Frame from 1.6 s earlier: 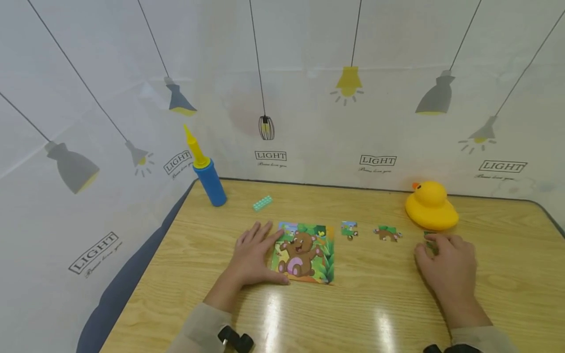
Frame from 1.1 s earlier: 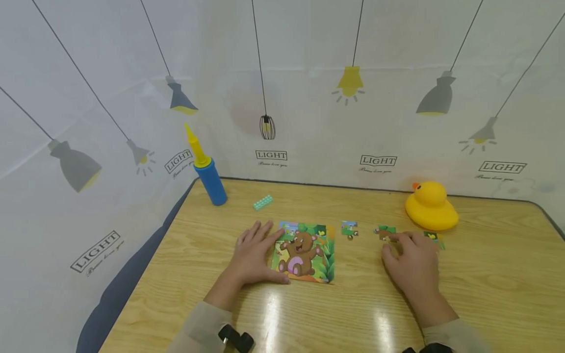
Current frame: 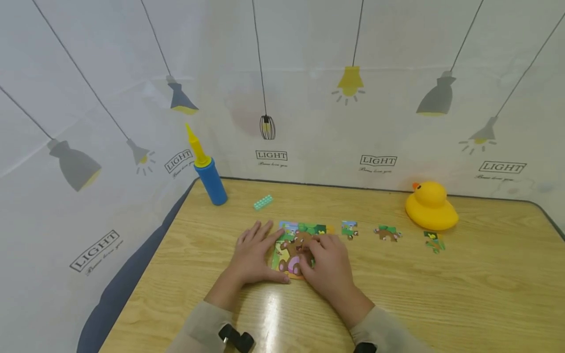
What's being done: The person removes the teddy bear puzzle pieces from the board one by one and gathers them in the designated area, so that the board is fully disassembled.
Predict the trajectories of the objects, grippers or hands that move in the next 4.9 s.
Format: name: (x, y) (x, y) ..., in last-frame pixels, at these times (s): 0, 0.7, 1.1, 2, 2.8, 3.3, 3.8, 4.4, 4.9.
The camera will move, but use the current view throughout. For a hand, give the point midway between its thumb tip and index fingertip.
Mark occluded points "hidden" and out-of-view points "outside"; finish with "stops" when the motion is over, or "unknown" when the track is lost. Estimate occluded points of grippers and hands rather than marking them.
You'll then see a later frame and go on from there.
right hand: (303, 248) (292, 244) stops

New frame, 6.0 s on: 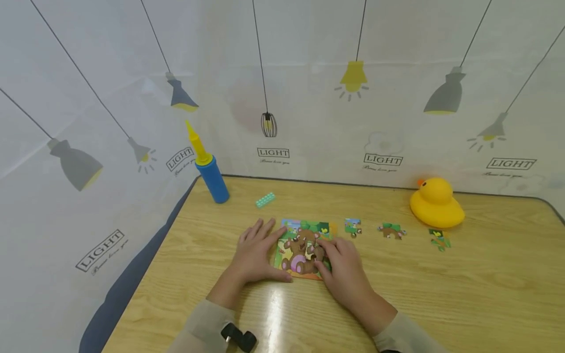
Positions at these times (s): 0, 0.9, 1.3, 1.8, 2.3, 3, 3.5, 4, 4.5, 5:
puzzle piece with bear arm on yellow background: (313, 251) (351, 251) (354, 251) (355, 249) stops
right hand: (315, 248) (349, 245) (355, 244) (355, 243) (358, 242) (317, 240) (298, 241) (299, 244) stops

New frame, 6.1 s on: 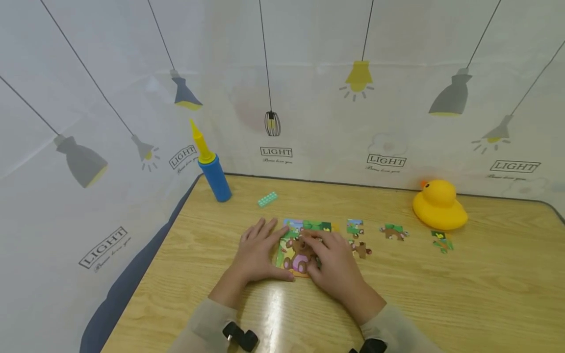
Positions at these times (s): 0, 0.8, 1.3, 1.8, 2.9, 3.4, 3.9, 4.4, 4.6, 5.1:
brown puzzle piece with bear chest: (308, 247) (311, 248) (332, 253) (352, 257) (394, 259) (396, 257) stops
right hand: (305, 244) (311, 244) (332, 251) (350, 253) (390, 256) (393, 254) (396, 252) (400, 250) (400, 250) (379, 253)

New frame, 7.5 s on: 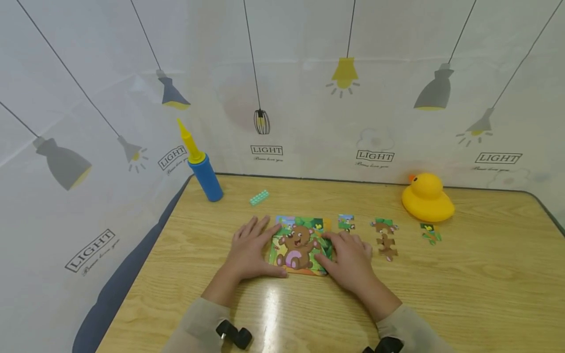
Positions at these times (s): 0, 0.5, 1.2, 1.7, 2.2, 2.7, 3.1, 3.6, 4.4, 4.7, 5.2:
puzzle piece with bear paw and green leaves: (320, 244) (320, 244) (321, 244) (322, 244) (321, 244) (322, 244) (322, 244) (326, 246) (367, 256) (376, 258) (387, 256)
right hand: (317, 241) (317, 243) (318, 242) (319, 242) (319, 243) (319, 241) (321, 241) (324, 243) (365, 254) (374, 253) (385, 253)

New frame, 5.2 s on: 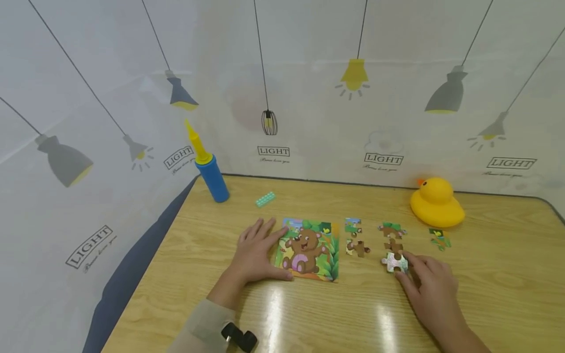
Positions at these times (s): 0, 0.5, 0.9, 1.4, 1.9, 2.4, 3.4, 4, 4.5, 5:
puzzle piece with bear paw and green leaves: (395, 262) (439, 263) (441, 264) (444, 264) (445, 266) (445, 264) stops
right hand: (393, 259) (434, 259) (441, 257) (445, 257) (442, 259) (437, 260) (427, 258) (377, 261) (338, 263) (311, 262)

